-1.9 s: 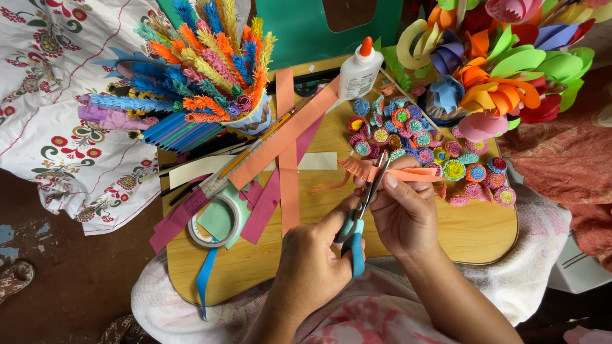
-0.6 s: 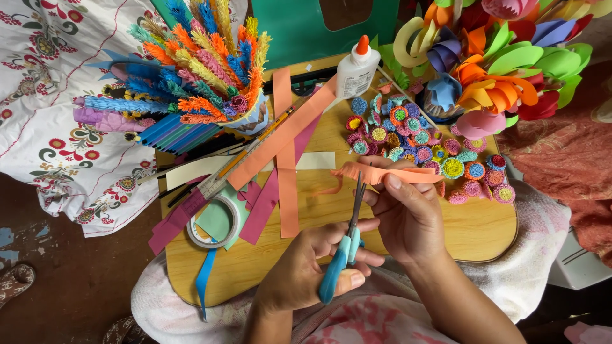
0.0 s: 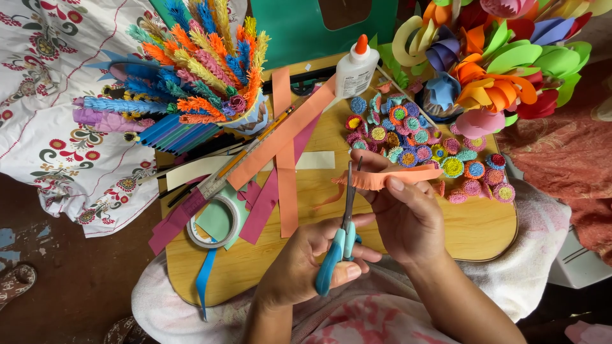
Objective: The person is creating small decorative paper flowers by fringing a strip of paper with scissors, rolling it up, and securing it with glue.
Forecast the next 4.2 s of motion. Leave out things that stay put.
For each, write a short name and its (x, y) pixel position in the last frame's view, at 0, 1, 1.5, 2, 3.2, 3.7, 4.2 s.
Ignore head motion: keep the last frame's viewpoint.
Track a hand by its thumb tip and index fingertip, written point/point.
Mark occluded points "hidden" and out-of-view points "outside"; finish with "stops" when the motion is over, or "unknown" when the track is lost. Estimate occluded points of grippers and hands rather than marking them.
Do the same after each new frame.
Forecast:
blue-handled scissors: (343, 229) (336, 218) (352, 215) (358, 212) (355, 211) stops
left hand: (354, 274)/(370, 222) (354, 252)/(351, 198) (360, 246)/(353, 189) (367, 241)/(354, 196) (359, 239)/(354, 203) (360, 243)/(355, 206) (361, 245)/(354, 207)
right hand: (396, 184)/(370, 170) (380, 180)/(379, 165) (376, 183)/(374, 172) (378, 179)/(375, 168) (375, 177)/(370, 168) (375, 182)/(371, 173) (373, 183)/(375, 178)

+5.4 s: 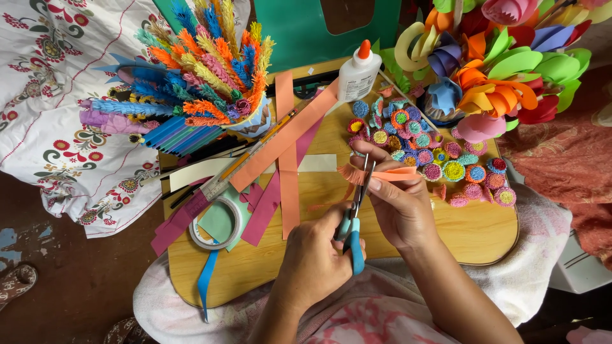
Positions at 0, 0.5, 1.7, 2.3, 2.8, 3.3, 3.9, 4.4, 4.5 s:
left hand: (359, 243)/(354, 212) (360, 243)/(355, 214) (357, 239)/(350, 215) (361, 243)/(353, 217) (361, 244)/(354, 228) (362, 242)/(355, 221) (352, 236)/(350, 218) (356, 237)/(351, 215) (363, 242)/(354, 224)
right hand: (373, 185)/(374, 182) (372, 184)/(370, 178) (372, 182)/(373, 175) (373, 184)/(373, 177) (373, 182)/(367, 173) (373, 181)/(366, 172) (372, 180)/(371, 167) (371, 179)/(365, 168) (371, 180)/(359, 168)

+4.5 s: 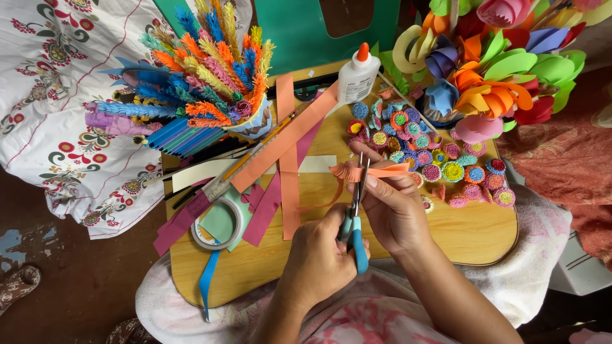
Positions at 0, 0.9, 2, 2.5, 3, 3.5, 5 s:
right hand: (370, 180)/(358, 169) (370, 183)/(372, 179) (370, 183)/(373, 179) (369, 184)/(369, 181) (372, 185)/(375, 181) (369, 185)/(373, 183) (369, 185)/(370, 182)

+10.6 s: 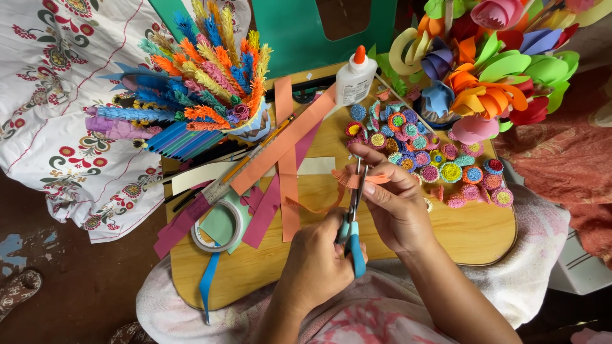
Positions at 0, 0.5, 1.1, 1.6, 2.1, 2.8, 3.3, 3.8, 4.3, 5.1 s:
fringed orange paper strip: (361, 180) (361, 179) (362, 180) (362, 181) (361, 181) (360, 179) (360, 179) (360, 181) (366, 179) (371, 168)
left hand: (360, 246)/(349, 231) (358, 246)/(349, 231) (359, 246)/(349, 224) (359, 248)/(348, 227) (359, 249)/(350, 230) (354, 244)/(344, 235) (354, 243)/(346, 225) (357, 246)/(352, 227) (355, 247)/(347, 210) (360, 247)/(344, 201)
right hand: (366, 189)/(370, 185) (367, 189)/(371, 185) (369, 188)/(372, 185) (369, 191)/(372, 183) (368, 190)/(369, 184) (367, 189)/(369, 183) (365, 191)/(370, 185) (367, 190)/(371, 187) (385, 183)/(387, 175) (394, 173)/(399, 165)

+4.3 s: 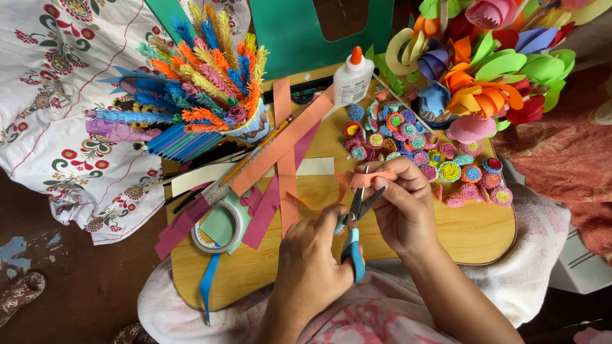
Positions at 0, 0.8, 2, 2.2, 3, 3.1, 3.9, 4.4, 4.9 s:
blue-handled scissors: (352, 223) (349, 215) (360, 217) stops
left hand: (353, 247)/(345, 210) (358, 246)/(342, 201) (372, 247)/(358, 209) (372, 246)/(358, 207) (372, 240)/(356, 202) (371, 239)/(357, 204) (368, 245)/(355, 188) (370, 248)/(364, 200) (371, 245)/(360, 200)
right hand: (383, 183)/(385, 175) (392, 173)/(396, 165) (391, 181)/(395, 175) (391, 182)/(397, 175) (385, 188)/(391, 176) (385, 188)/(389, 177) (392, 181)/(391, 172) (391, 184)/(390, 174) (390, 185)/(394, 176)

